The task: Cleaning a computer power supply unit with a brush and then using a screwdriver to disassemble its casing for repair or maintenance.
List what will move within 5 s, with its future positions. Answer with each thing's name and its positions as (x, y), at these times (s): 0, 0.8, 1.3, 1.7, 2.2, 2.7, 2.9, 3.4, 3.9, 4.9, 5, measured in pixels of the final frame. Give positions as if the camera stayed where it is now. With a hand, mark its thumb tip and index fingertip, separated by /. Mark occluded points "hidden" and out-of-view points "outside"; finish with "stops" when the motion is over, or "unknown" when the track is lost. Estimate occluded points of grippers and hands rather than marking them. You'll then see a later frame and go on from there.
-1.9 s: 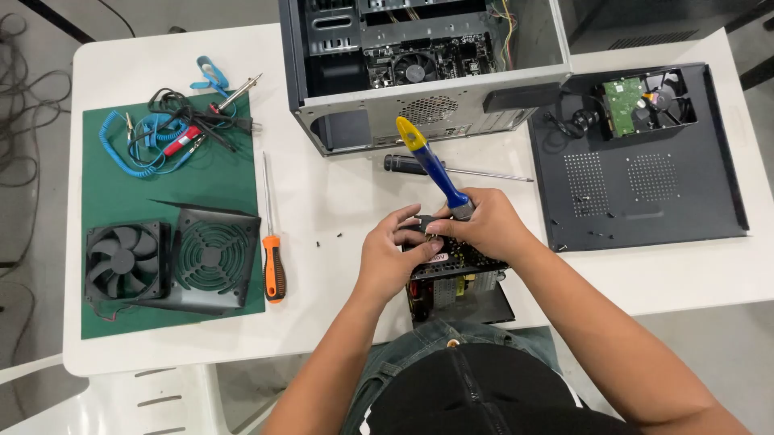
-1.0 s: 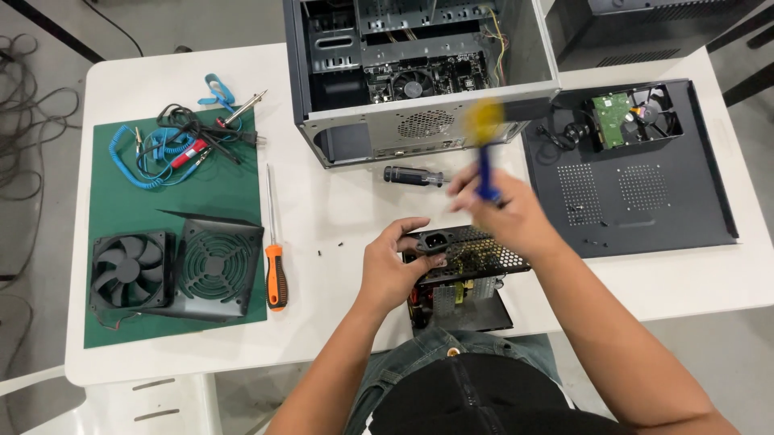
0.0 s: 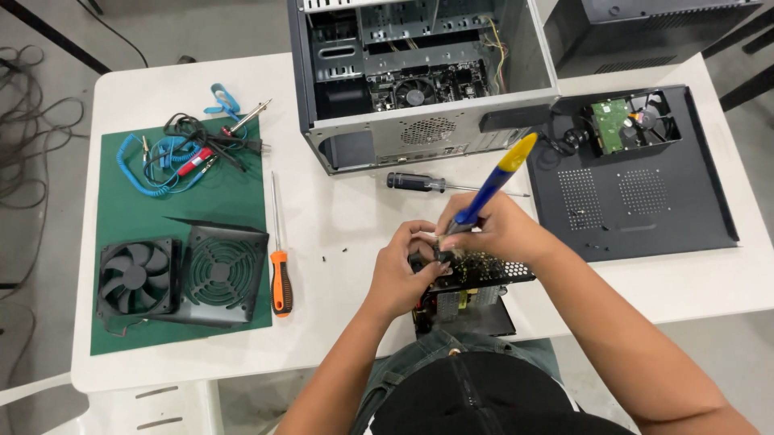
blue and yellow paintbrush: (480, 201) (477, 198) (478, 183) (463, 197) (476, 185) (522, 194) (496, 195) (532, 181) (502, 201) (433, 188) (427, 183)
left hand: (442, 266)/(435, 232) (452, 270)/(437, 234) (453, 271)/(433, 224) (447, 268)/(428, 228) (445, 271)/(426, 221) (431, 263)/(434, 249) (423, 269)/(430, 265) (425, 281)/(435, 265) (433, 278)/(427, 257) (424, 284)/(421, 263) (424, 284)/(421, 262)
right hand: (437, 248)/(441, 235) (436, 242)/(439, 232) (439, 236)/(433, 224) (432, 242)/(433, 225) (435, 232)/(430, 222) (459, 217)/(451, 216) (450, 234)/(447, 233) (495, 224)/(489, 226) (443, 250)/(434, 250) (399, 225)/(400, 235) (406, 222)/(411, 232)

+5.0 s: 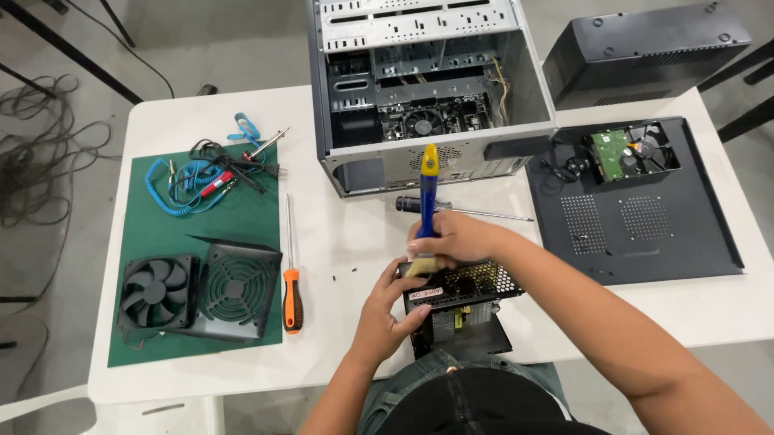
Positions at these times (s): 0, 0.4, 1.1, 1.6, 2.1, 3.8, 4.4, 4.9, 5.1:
blue and yellow paintbrush: (427, 213) (444, 208) (496, 219) (496, 269) stops
screwdriver with black and clear handle: (450, 209) (450, 209) (450, 209) (450, 209) (447, 212) (690, 247) (598, 256) (591, 250) (597, 254)
small black screw: (334, 278) (334, 278) (334, 278) (334, 278) (334, 278) hidden (425, 338) (424, 329) (428, 323)
left hand: (427, 305)/(425, 285) (431, 304)/(425, 279) (431, 310)/(423, 275) (359, 289)/(360, 276) (361, 280)/(365, 272) (334, 272)/(331, 281) (426, 349)/(404, 318) (430, 342)/(405, 314) (432, 334)/(410, 311)
right hand: (411, 246)/(416, 255) (421, 245)/(418, 245) (473, 256)/(485, 275) (475, 230)/(480, 217) (457, 224)/(446, 207) (725, 229)/(715, 230) (725, 209)/(678, 212) (721, 202)/(663, 208) (726, 215)/(673, 217)

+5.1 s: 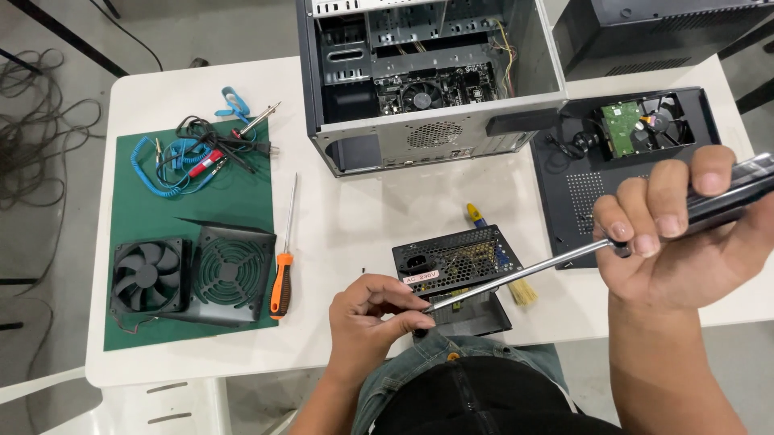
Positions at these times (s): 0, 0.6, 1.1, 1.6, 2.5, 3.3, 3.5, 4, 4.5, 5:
screwdriver with black and clear handle: (623, 240) (649, 252) (587, 165) (514, 170) (429, 170) (433, 187) (439, 180) (513, 161) (553, 194) (556, 198)
small black screw: (427, 311) (439, 309) (445, 245) (420, 272) (397, 256) (417, 271) (422, 270) (428, 243) (418, 252) (418, 257)
left hand: (432, 320)/(408, 295) (435, 312)/(424, 286) (424, 266)/(425, 256) (428, 284)/(429, 269) (426, 279)/(425, 266) (425, 280)/(426, 267) (424, 280)/(424, 267) (425, 277)/(421, 259) (423, 259)/(420, 253) (420, 262)/(423, 260)
right hand: (769, 193)/(705, 195) outside/(722, 228) (701, 102)/(622, 99) (585, 103)/(532, 110) (446, 118)/(432, 128) (422, 156)/(435, 64) (426, 150)/(422, 117) (533, 104)/(562, 66) (614, 138)/(653, 119) (618, 140)/(649, 126)

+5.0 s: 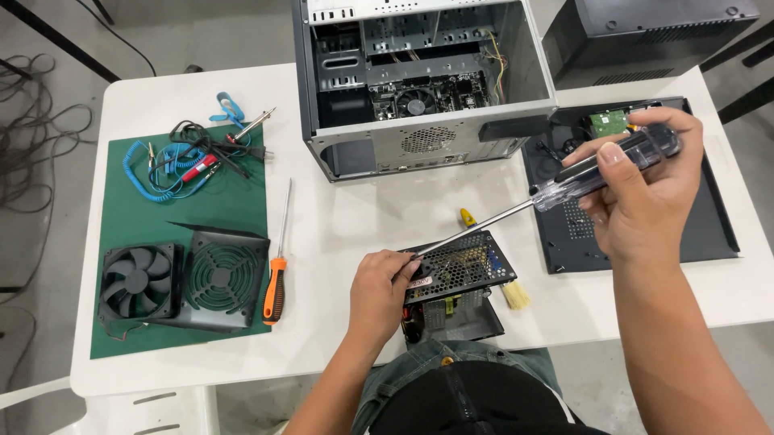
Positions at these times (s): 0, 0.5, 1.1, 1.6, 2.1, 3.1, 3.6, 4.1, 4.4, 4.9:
screwdriver with black and clear handle: (549, 196) (541, 201) (529, 202) (503, 196) (473, 197) (422, 194) (416, 185) (440, 184) (461, 175) (457, 187)
small black screw: (415, 256) (419, 264) (433, 283) (422, 267) (410, 261) (409, 262) (415, 266) (422, 271) stops
left hand: (416, 263)/(418, 262) (413, 272)/(422, 263) (434, 295)/(431, 273) (431, 292)/(428, 270) (427, 288)/(426, 269) (425, 278)/(421, 259) stops
right hand: (607, 141)/(636, 127) (594, 151)/(625, 125) (565, 136)/(602, 86) (525, 144)/(567, 84) (480, 153)/(510, 94) (417, 187)/(397, 142) (395, 162)/(383, 111) (416, 127)/(455, 95) (445, 129)/(455, 110) (476, 172)/(451, 132)

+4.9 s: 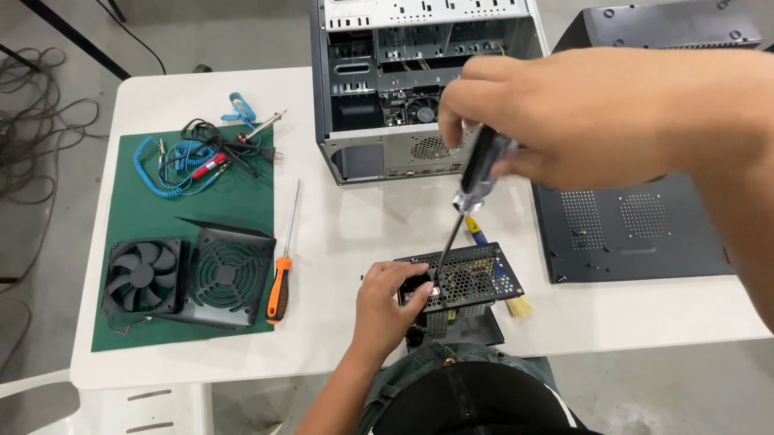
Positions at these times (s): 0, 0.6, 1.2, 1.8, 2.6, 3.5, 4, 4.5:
left hand: (430, 287)/(427, 269) (430, 287)/(427, 268) (429, 288)/(428, 269) (429, 289)/(429, 269) (429, 287)/(425, 261) (413, 270)/(418, 275) (423, 282)/(413, 278) (426, 285)/(416, 281)
right hand: (490, 184)/(466, 144) (463, 164)/(522, 160) (469, 172)/(489, 159) (462, 181)/(482, 165) (481, 205)/(464, 160) (488, 188)/(489, 170) (487, 197)/(468, 162) (456, 161)/(485, 149)

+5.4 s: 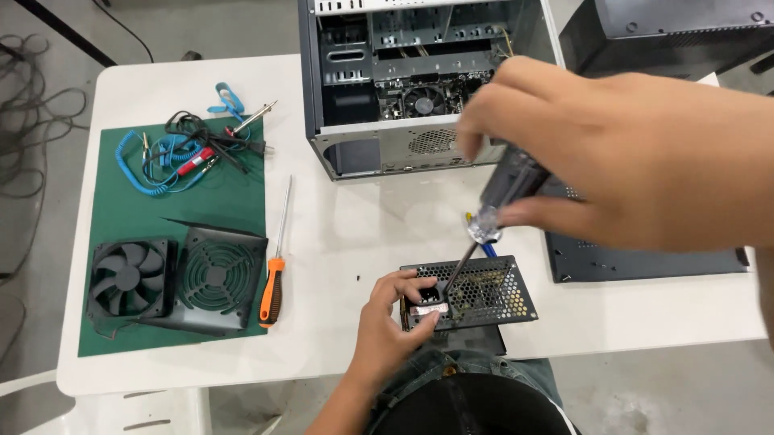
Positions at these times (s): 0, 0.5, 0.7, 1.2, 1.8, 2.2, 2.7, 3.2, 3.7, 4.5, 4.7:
screwdriver with black and clear handle: (487, 224) (483, 220) (483, 208) (470, 217) (464, 210) (480, 201) (452, 204) (457, 188) (460, 191) (465, 202) (457, 199)
small black screw: (444, 294) (428, 275) (427, 273) (427, 260) (422, 256) (429, 272) (433, 281) (439, 291) (438, 301) (444, 299) (443, 297)
left hand: (434, 314)/(413, 303) (430, 313)/(401, 262) (429, 312)/(431, 294) (437, 315)/(430, 302) (433, 313)/(427, 305) (436, 282)/(428, 268) (452, 259)/(457, 242) (463, 244)/(458, 232) (463, 241)/(468, 222) (461, 246)/(464, 235) (465, 245)/(445, 246)
right hand: (506, 209)/(487, 159) (510, 203)/(495, 174) (482, 188)/(482, 132) (466, 203)/(499, 165) (480, 191)/(480, 185) (496, 172)/(488, 136) (478, 144)/(425, 121) (450, 132)/(440, 76) (480, 96)/(502, 68) (450, 157)/(476, 138) (456, 169)/(446, 136)

